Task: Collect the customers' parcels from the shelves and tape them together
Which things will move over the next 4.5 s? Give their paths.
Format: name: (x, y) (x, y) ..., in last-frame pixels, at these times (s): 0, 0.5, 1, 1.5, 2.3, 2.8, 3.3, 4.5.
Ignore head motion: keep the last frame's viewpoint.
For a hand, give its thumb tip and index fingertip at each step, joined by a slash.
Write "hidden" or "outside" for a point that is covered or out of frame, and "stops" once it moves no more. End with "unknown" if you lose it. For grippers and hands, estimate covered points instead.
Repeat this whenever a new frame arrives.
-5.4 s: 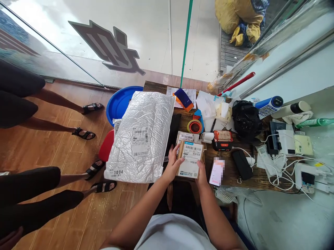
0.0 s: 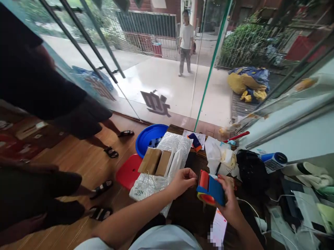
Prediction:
larger brown cardboard box: (150, 161) (150, 161) (150, 161) (147, 168) (152, 160) stops
small brown cardboard box: (164, 163) (164, 163) (164, 163) (164, 163) (166, 159) (168, 156) (170, 168) hidden
blue and orange tape dispenser: (210, 189) (162, 169) (152, 165) (152, 165) (183, 170) (190, 172) (189, 157) (187, 158)
white plastic parcel labeled 5003: hidden hidden hidden hidden hidden (205, 166) (209, 172) hidden
right hand: (214, 196)/(217, 180) (168, 180)/(166, 160) (155, 171)/(155, 156) (155, 172)/(154, 158) (189, 178)/(187, 161) (190, 181)/(194, 165) (204, 176)/(212, 180) (170, 171)/(176, 165)

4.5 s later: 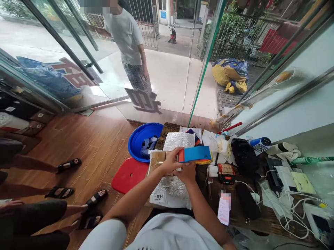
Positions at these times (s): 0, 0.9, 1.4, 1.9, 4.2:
blue and orange tape dispenser: (195, 155) (191, 166) (195, 170) (208, 170) (191, 165)
white plastic parcel labeled 5003: hidden (173, 171) (177, 171) (178, 166) (155, 166)
left hand: (187, 164)/(186, 150) (177, 172)/(182, 156) (177, 166)/(177, 167) (176, 163)/(177, 164) (134, 152)/(137, 145)
right hand: (177, 169)/(182, 162) (192, 172)/(192, 161) (197, 176)/(195, 163) (213, 176)/(210, 165) (193, 174)/(188, 162)

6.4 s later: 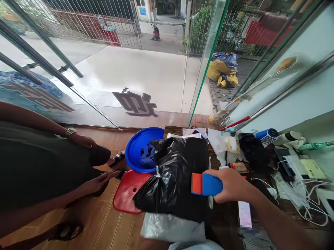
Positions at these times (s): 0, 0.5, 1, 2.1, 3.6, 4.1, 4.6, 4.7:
silver bubble mailer: hidden (167, 215) (167, 215) (167, 215) (167, 215) (177, 191) (192, 158) (194, 158)
blue and orange tape dispenser: (206, 184) (207, 182) (243, 190) (234, 195) (208, 186) (197, 183) (209, 192) (211, 195)
white plastic parcel labeled 5003: hidden (213, 197) (213, 197) (215, 190) (197, 188) (195, 192) (192, 197) (193, 199)
black plastic parcel: hidden (191, 180) (179, 172) (159, 174) (159, 174) (165, 174) (175, 173) (175, 175)
right hand: (215, 198)/(204, 176) (215, 195)/(206, 177) (252, 201)/(237, 184) (243, 206)/(232, 188) (219, 202)/(207, 191) (206, 198)/(193, 182) (216, 222)/(208, 195) (218, 221)/(208, 194)

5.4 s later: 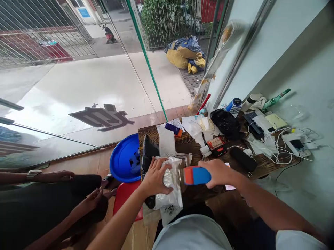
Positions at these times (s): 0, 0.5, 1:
silver bubble mailer: (167, 142) (178, 139) (178, 139)
blue and orange tape dispenser: (197, 176) (200, 168) (199, 168)
white plastic parcel labeled 5003: (170, 183) (171, 172) (161, 176)
black plastic parcel: (150, 160) (169, 157) (169, 157)
left hand: (168, 189)/(170, 169) (190, 176)/(192, 161) (184, 169)/(183, 169)
right hand: (209, 186)/(202, 170) (207, 176)/(202, 164) (206, 177)/(202, 166)

